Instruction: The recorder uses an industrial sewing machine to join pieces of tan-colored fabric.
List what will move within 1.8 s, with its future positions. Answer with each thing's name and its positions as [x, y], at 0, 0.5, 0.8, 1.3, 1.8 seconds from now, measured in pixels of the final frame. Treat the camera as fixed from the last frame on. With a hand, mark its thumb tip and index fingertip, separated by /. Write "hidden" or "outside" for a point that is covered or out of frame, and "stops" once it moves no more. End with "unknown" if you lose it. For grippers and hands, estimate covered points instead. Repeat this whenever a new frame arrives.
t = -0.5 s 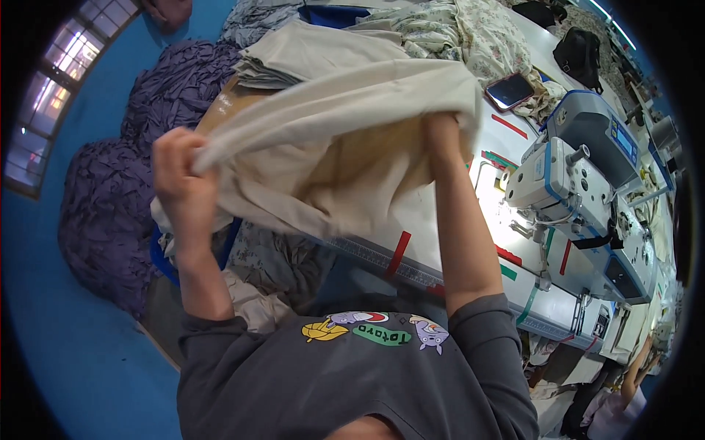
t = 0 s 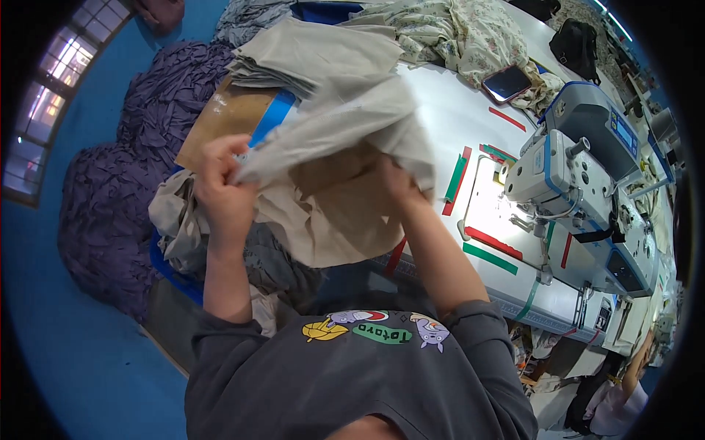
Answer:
tan fabric piece: [339, 170] [335, 134] [290, 148] [333, 175] [345, 192]
left hand: [254, 159]/[247, 134] [183, 182]/[182, 171] [144, 192]/[139, 186] [397, 186]/[383, 130] [322, 158]/[326, 149]
right hand: [356, 157]/[363, 133] [429, 92]/[408, 79] [402, 109]/[397, 95] [393, 138]/[389, 126] [351, 215]/[347, 200]

